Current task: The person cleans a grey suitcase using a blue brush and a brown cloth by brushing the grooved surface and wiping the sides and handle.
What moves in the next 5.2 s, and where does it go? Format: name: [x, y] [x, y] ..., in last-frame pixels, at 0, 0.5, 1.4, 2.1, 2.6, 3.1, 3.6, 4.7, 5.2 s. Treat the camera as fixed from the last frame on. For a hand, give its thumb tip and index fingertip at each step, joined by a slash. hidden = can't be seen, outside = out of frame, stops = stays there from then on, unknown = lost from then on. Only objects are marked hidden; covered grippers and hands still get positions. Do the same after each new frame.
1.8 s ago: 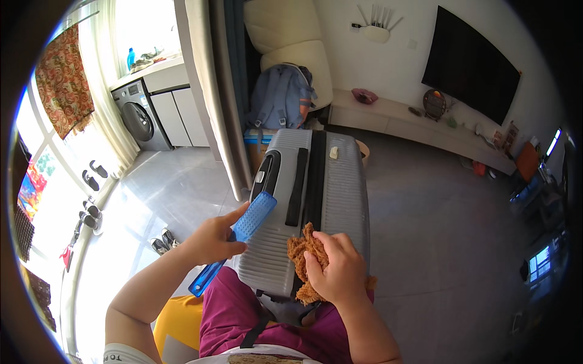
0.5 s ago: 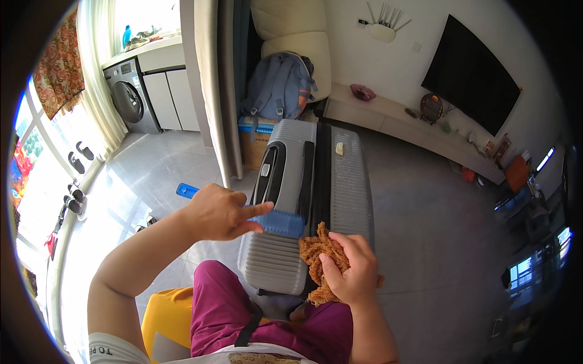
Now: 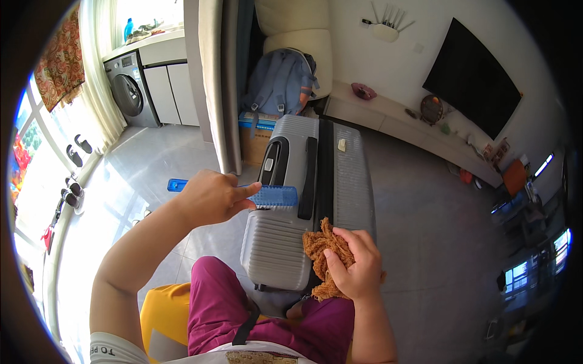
blue cleaning brush: [257, 195] [259, 211] [330, 170] [246, 203] [257, 185] [259, 205] [259, 199] [252, 219] [299, 206]
left hand: [251, 214]/[259, 193] [257, 226]/[260, 202] [336, 180]/[328, 168] [243, 216]/[245, 196] [255, 204]/[258, 184] [257, 220]/[261, 198] [259, 222]/[259, 200] [270, 239]/[260, 195] [294, 217]/[298, 202]
right hand: [328, 251]/[336, 231] [327, 251]/[336, 231] [322, 255]/[332, 233] [326, 252]/[336, 232] [328, 250]/[339, 230] [328, 250]/[338, 231] [331, 249]/[341, 230] [332, 269]/[336, 245] [332, 269]/[338, 243]

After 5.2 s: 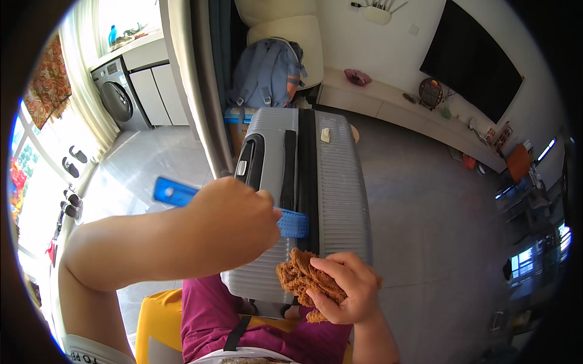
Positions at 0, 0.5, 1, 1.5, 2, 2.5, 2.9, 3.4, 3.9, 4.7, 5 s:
blue cleaning brush: [269, 218] [266, 226] [266, 220] [259, 162] [257, 188] [258, 187] [259, 191] [256, 188] [257, 192] [259, 184] [263, 183]
brown cloth: [308, 280] [309, 281] [310, 278] [318, 280] [328, 254] [324, 240] [308, 270] [301, 252] [312, 277] [295, 273] [282, 274]
left hand: [263, 232]/[268, 213] [259, 231]/[252, 223] [261, 229]/[259, 217] [256, 170]/[259, 152] [257, 202]/[253, 173] [256, 201]/[253, 172] [258, 205]/[253, 175] [255, 202]/[249, 174] [257, 204]/[251, 175] [257, 194]/[254, 168] [263, 191]/[258, 165]
right hand: [311, 289]/[317, 261] [310, 285]/[316, 260] [313, 282]/[318, 255] [321, 274]/[325, 248] [306, 223]/[307, 202] [312, 208]/[316, 197] [298, 258]/[298, 243] [283, 210]/[286, 200] [295, 268]/[296, 241] [286, 253]/[279, 224] [289, 298]/[271, 284]

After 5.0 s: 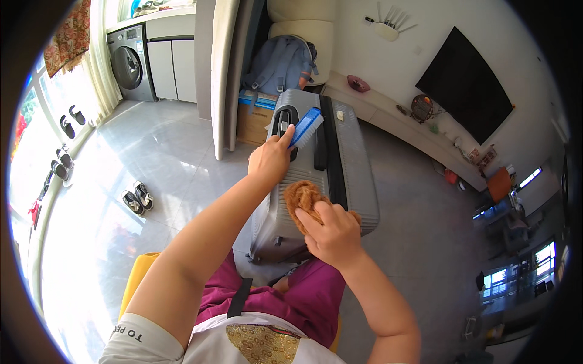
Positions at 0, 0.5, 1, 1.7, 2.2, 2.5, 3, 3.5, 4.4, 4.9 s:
blue cleaning brush: [292, 142] [295, 140] [289, 139] [280, 221] [269, 216] [259, 213] [283, 198] [274, 196] [273, 202] [276, 200]
brown cloth: [309, 206] [283, 228] [358, 217] [347, 197] [342, 197] [342, 198] [346, 196] [350, 195] stops
grey ribbed suitcase: [312, 171] [321, 175] [318, 177] [311, 168] [312, 168] [314, 171] [321, 167] [323, 167] stops
left hand: [292, 148]/[291, 127] [293, 146]/[293, 125] [291, 144]/[290, 121] [282, 223]/[279, 215] [275, 216]/[266, 211] [262, 214]/[254, 209] [290, 201]/[281, 193] [278, 199]/[269, 191] [281, 205]/[272, 198] [282, 203]/[271, 200]
right hand: [311, 230]/[301, 212] [281, 240]/[274, 228] [365, 207]/[376, 190] [349, 175]/[352, 161] [346, 179]/[349, 164] [345, 183]/[348, 168] [346, 179]/[348, 164] [350, 184]/[350, 170] stops

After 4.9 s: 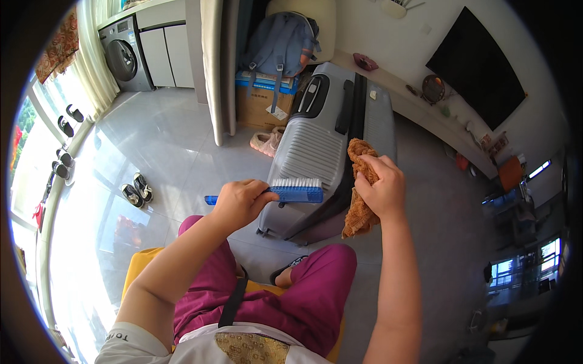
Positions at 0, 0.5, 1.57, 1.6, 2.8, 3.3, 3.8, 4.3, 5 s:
blue cleaning brush: [271, 194] [254, 202] [345, 151] [348, 152] [328, 153] [328, 155] [321, 144] [314, 140] [287, 124]
brown cloth: [362, 188] [358, 189] [376, 217] [369, 220] [292, 231] [290, 222] [312, 188] [371, 196] [367, 211]
grey ribbed suitcase: [331, 151] [329, 152] [352, 154] [352, 155] [343, 156] [345, 158] [340, 154] [332, 155] [300, 159]
left hand: [278, 197]/[265, 194] [260, 205]/[251, 200] [347, 152]/[336, 150] [353, 152]/[339, 151] [331, 150]/[314, 153] [335, 153]/[324, 152] [324, 140]/[308, 151] [317, 138]/[302, 147] [289, 124]/[270, 125]
right hand: [360, 174]/[362, 157] [359, 173]/[361, 156] [387, 208]/[399, 201] [380, 212]/[393, 208] [302, 221]/[315, 213] [292, 219]/[303, 207] [312, 189]/[317, 172] [374, 182]/[384, 172] [359, 182]/[365, 167]

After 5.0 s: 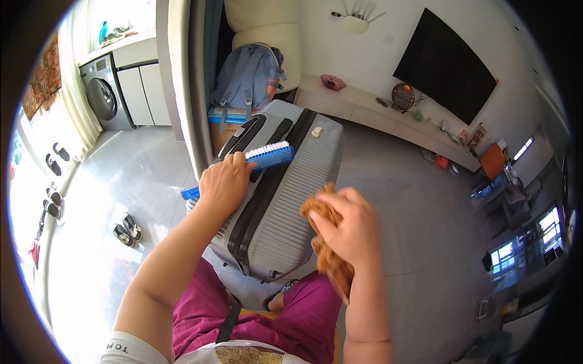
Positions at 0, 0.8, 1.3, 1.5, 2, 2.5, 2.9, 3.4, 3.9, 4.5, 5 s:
blue cleaning brush: [251, 165] [232, 158] [154, 178] [177, 178] [342, 201] [328, 209] [332, 216] [349, 199] [345, 194] [333, 199] [317, 222]
brown cloth: [328, 237] [334, 245] [237, 110] [230, 148] [239, 146] stops
left hand: [252, 165]/[236, 167] [232, 154]/[236, 158] [141, 167]/[162, 164] [168, 165]/[187, 169] [288, 212]/[282, 195] [258, 206]/[261, 189] [258, 208]/[263, 192] [260, 207]/[267, 192] [264, 207]/[269, 192] [265, 209]/[267, 202] [263, 211]/[265, 206]
right hand: [313, 214]/[319, 198] [347, 226]/[340, 214] [233, 99]/[243, 87] [230, 131]/[240, 115] [334, 217]/[349, 185] [338, 221]/[330, 202] [343, 229]/[332, 208] [349, 212]/[352, 194] [348, 207]/[349, 185] [351, 218]/[337, 193] [331, 239]/[322, 218]

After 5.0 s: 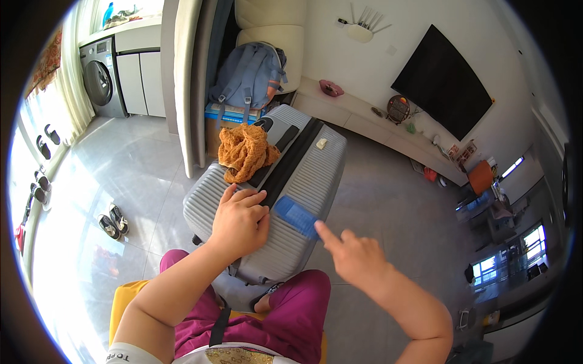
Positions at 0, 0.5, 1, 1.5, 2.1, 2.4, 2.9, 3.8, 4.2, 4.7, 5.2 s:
blue cleaning brush: [316, 231] [348, 227] [347, 227] [331, 229] [314, 212] [331, 229] [378, 234] [311, 236] [302, 231] [300, 247] [315, 210]
left hand: [264, 217]/[265, 212] [263, 218]/[266, 213] [259, 220]/[261, 216] [259, 222]/[262, 217] [259, 219]/[260, 218] [257, 222]/[260, 219] [256, 219]/[257, 218] [258, 219]/[258, 217] [244, 203]/[247, 208] stops
right hand: [329, 248]/[321, 227] [366, 245]/[351, 220] [367, 241]/[348, 218] [354, 247]/[333, 221] [335, 233]/[318, 207] [350, 249]/[332, 222] [387, 249]/[380, 229] [321, 255]/[311, 233] [314, 247]/[303, 228] [317, 257]/[302, 240] [333, 223]/[316, 205]

